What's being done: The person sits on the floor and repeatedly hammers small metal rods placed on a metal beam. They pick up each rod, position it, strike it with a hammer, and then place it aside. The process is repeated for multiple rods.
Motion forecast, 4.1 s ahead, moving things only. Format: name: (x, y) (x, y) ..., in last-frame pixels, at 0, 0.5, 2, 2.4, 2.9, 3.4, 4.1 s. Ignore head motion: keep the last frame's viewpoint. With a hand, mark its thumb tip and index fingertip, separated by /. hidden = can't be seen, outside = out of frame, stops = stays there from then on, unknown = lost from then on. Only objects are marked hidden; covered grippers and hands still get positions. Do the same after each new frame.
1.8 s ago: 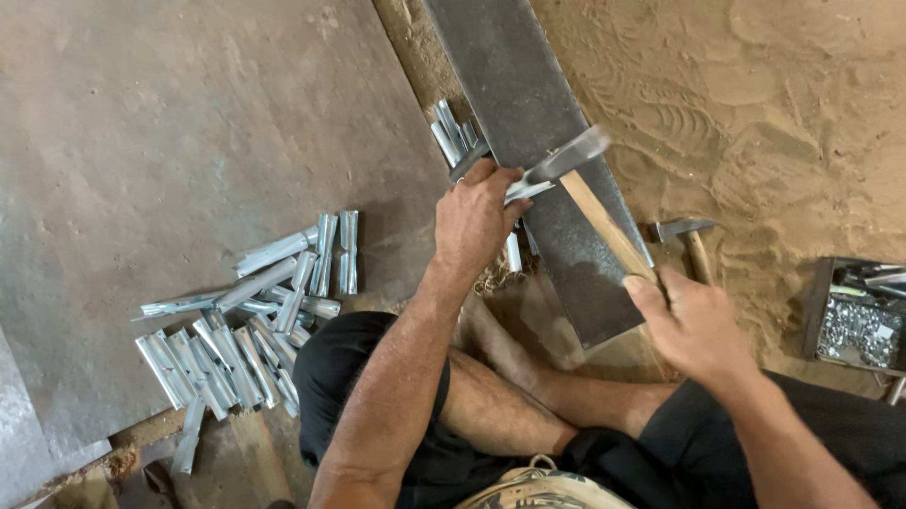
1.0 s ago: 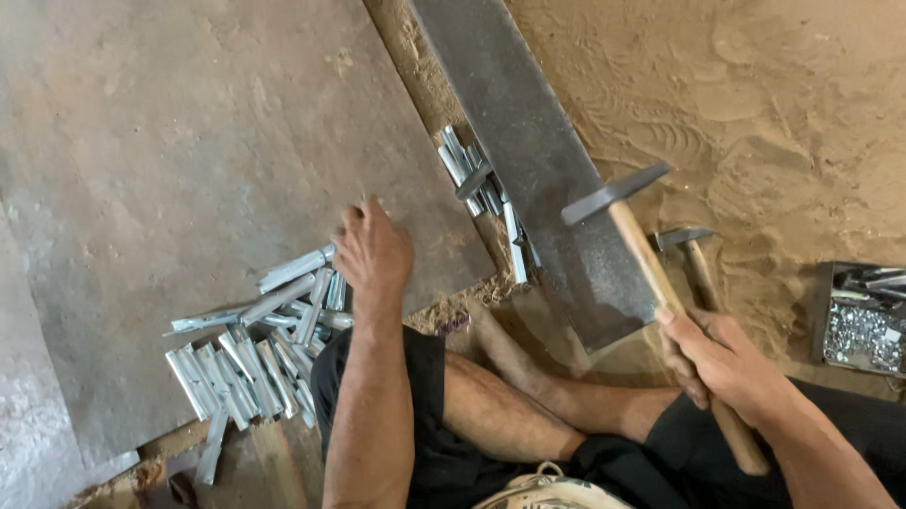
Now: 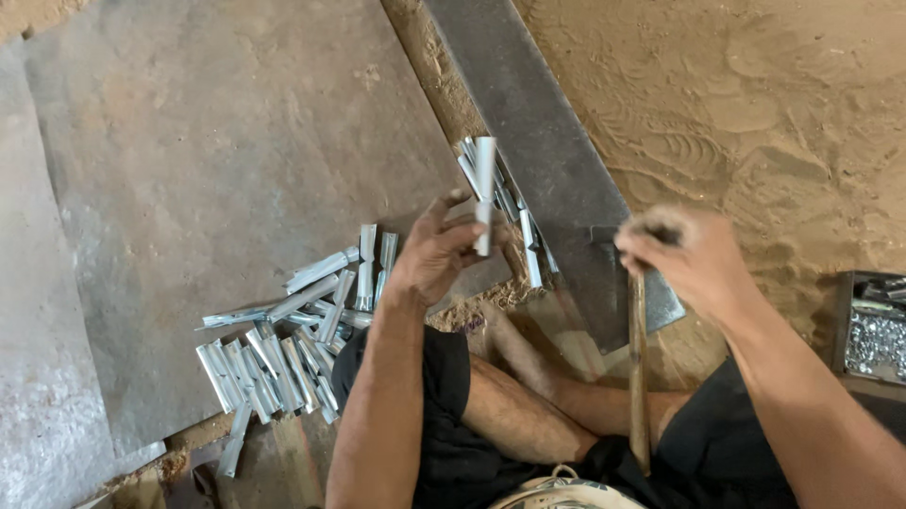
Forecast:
large wooden-handled hammer: (637, 304) (637, 304) (672, 230) (654, 228) (644, 236) (636, 239) (632, 278)
folded silver metal rod: (484, 195) (503, 186) (524, 215) (536, 217) (538, 218) (540, 221) (506, 212)
small dark metal punch: (657, 233) (629, 193) hidden hidden hidden hidden hidden
left hand: (478, 224)/(472, 191) (506, 196)/(498, 185) (540, 232)/(526, 201) (549, 234)/(542, 202) (548, 234)/(542, 204) (552, 236)/(540, 209) (503, 194)/(497, 169)
right hand: (629, 241)/(624, 240) (600, 200)/(616, 208) (688, 286)/(712, 285) (677, 285)/(694, 275) (658, 291)/(670, 276) (671, 280)/(654, 304) (657, 326)/(652, 333)

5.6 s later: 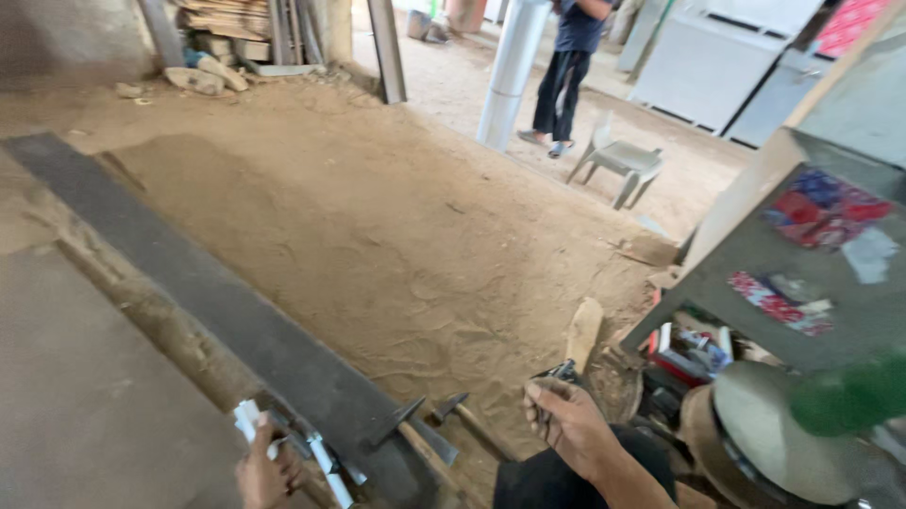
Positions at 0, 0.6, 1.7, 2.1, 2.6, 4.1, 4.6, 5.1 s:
folded silver metal rod: (258, 430) (253, 447) (248, 452) (269, 442) (268, 458) (272, 443) (267, 453) (251, 462)
small dark metal punch: hidden hidden (514, 437) (501, 444) (499, 447) (351, 412) (353, 406) (602, 278)
left hand: (263, 408)/(284, 427) (223, 424)/(266, 427) (223, 438)/(265, 430) (268, 429)/(270, 423) (229, 435)/(277, 434) (228, 422)/(275, 427) (223, 431)/(271, 434) (212, 429)/(257, 439)
right hand: (537, 387)/(530, 389) (741, 316)/(753, 334) (497, 437)/(509, 432) (483, 444)/(498, 442) (481, 447)/(495, 443) (338, 428)/(355, 418) (336, 415)/(352, 409) (583, 260)/(586, 266)

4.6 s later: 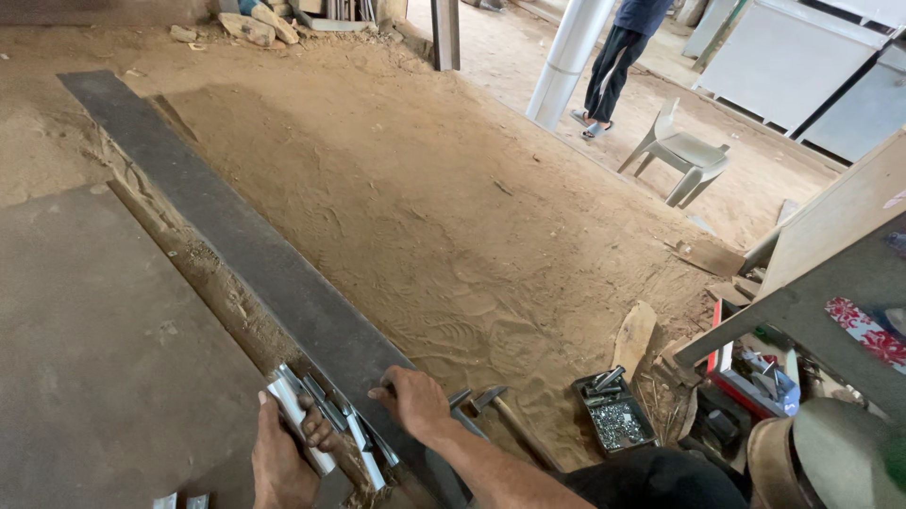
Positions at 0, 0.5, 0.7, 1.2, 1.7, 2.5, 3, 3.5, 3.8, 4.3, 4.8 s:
large wooden-handled hammer: (466, 418) (466, 418) (466, 418) (466, 418) (466, 418) (473, 455) (462, 440) (463, 427) (482, 419) (475, 417) (440, 409)
folded silver metal rod: (302, 426) (284, 431) (215, 442) (175, 479) outside (381, 441) (382, 440) (380, 440) (355, 399) (364, 406) (370, 408)
small dark metal punch: (388, 386) (678, 286) (651, 345) (548, 422) (569, 461) hidden hidden hidden hidden hidden hidden
left hand: (260, 397)/(307, 406) (248, 393)/(291, 408) (175, 399)/(231, 415) (208, 489)/outside outside/(119, 506) (393, 450)/(383, 427) (394, 451)/(382, 430) (392, 447)/(380, 423) (371, 405)/(358, 380) (380, 417)/(368, 397) (378, 416)/(372, 394)
right hand: (370, 393)/(386, 389) (660, 263)/(660, 270) (631, 341)/(629, 348) (531, 423)/(538, 422) (551, 470)/(560, 455) (494, 502)/(498, 481) (505, 489)/(508, 479) (503, 476)/(511, 465) (518, 467)/(528, 454) (513, 464)/(521, 453) (482, 452)/(484, 435)

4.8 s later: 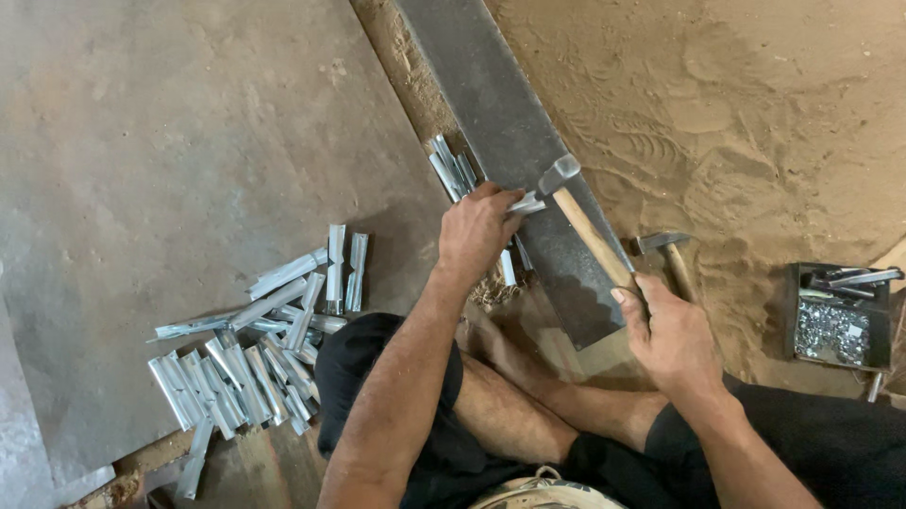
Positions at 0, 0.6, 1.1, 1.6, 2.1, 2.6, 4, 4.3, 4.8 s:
large wooden-handled hammer: (590, 235) (614, 229) (600, 234) (587, 235) (675, 261) (618, 323) stops
folded silver metal rod: (514, 208) (515, 209) (514, 209) (515, 209) (513, 209) hidden (316, 248) stops
small dark metal punch: hidden hidden hidden hidden hidden hidden hidden (579, 230) (641, 287)
left hand: (520, 219)/(520, 193) (526, 224)/(519, 196) (524, 226)/(519, 198) (524, 224)/(517, 195) (523, 224)/(515, 200) (368, 215)/(324, 176) (466, 183)/(456, 161) (483, 189)/(465, 180) (487, 191)/(464, 192)
right hand: (621, 296)/(631, 279) (634, 294)/(650, 274) (621, 292)/(633, 271) (613, 291)/(624, 275) (651, 294)/(651, 296) (659, 345)/(665, 366) (639, 314)/(630, 312) (555, 229)/(561, 221) (614, 287)/(626, 281)

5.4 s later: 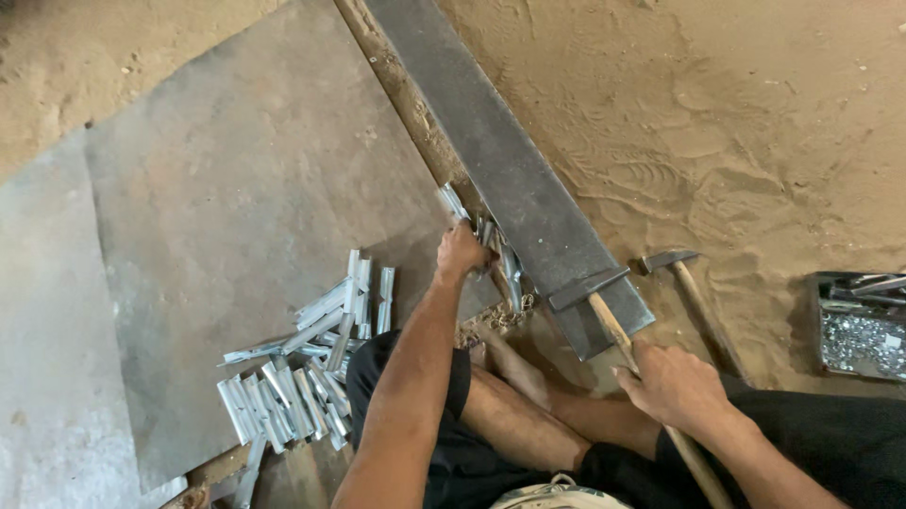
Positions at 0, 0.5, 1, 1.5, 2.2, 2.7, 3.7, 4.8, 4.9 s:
large wooden-handled hammer: (617, 334) (607, 325) (625, 300) (600, 295) (630, 272) (614, 269) (603, 270) (604, 327) (604, 327)
folded silver metal rod: (456, 208) (450, 250) (511, 264) (528, 270) (513, 252) (524, 251) (522, 246) (487, 199) (492, 203)
left hand: (499, 252)/(472, 227) (454, 244)/(459, 220) (525, 273)/(518, 249) (537, 281)/(533, 262) (525, 266)/(513, 240) (532, 261)/(528, 238) (532, 260)/(519, 239) (495, 205)/(509, 204) (501, 209)/(507, 200)
right hand: (618, 374)/(644, 365) (613, 364)/(630, 351) (644, 340)/(640, 345) (627, 341)/(627, 300) (655, 331)/(661, 288) (644, 328)/(649, 288) (640, 303)/(622, 317) (687, 296)/(676, 283) (672, 289)/(666, 283)

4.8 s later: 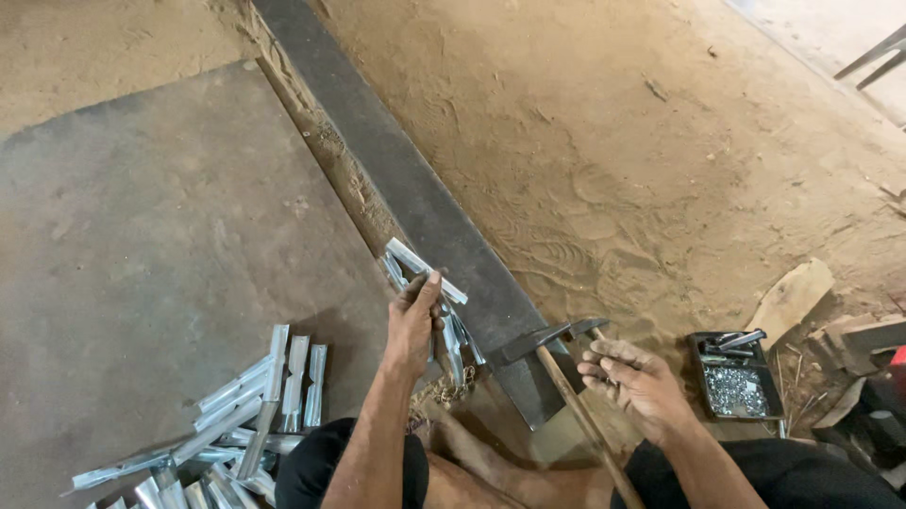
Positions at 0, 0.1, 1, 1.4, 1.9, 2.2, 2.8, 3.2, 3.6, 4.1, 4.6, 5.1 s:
large wooden-handled hammer: (565, 389) (565, 389) (565, 389) (574, 390) (548, 351) (535, 361) (578, 333) (558, 328) (545, 322) (547, 329) (604, 349) (573, 386)
folded silver metal rod: (428, 271) (432, 275) (433, 275) (468, 313) (466, 335) (468, 335) (454, 315) (464, 316) (466, 317) (468, 318) (462, 312) (319, 379)
left hand: (437, 277)/(448, 276) (443, 281)/(446, 272) (446, 277)/(433, 258) (480, 324)/(458, 304) (469, 346)/(468, 325) (473, 344)/(471, 323) (468, 322)/(456, 305) (476, 325)/(470, 305) (474, 327)/(469, 308) (475, 329)/(469, 311) (471, 322)/(462, 306) (370, 316)/(350, 289)
right hand: (610, 357)/(598, 346) (597, 351)/(590, 347) (485, 302)/(496, 296) (603, 451)/(619, 422) (589, 410)/(597, 393) (575, 411)/(583, 387) (607, 395)/(619, 380) (594, 397)/(602, 379) (581, 390)/(590, 365) (581, 398)/(587, 384) (584, 382)/(584, 378) (618, 410)/(619, 418)

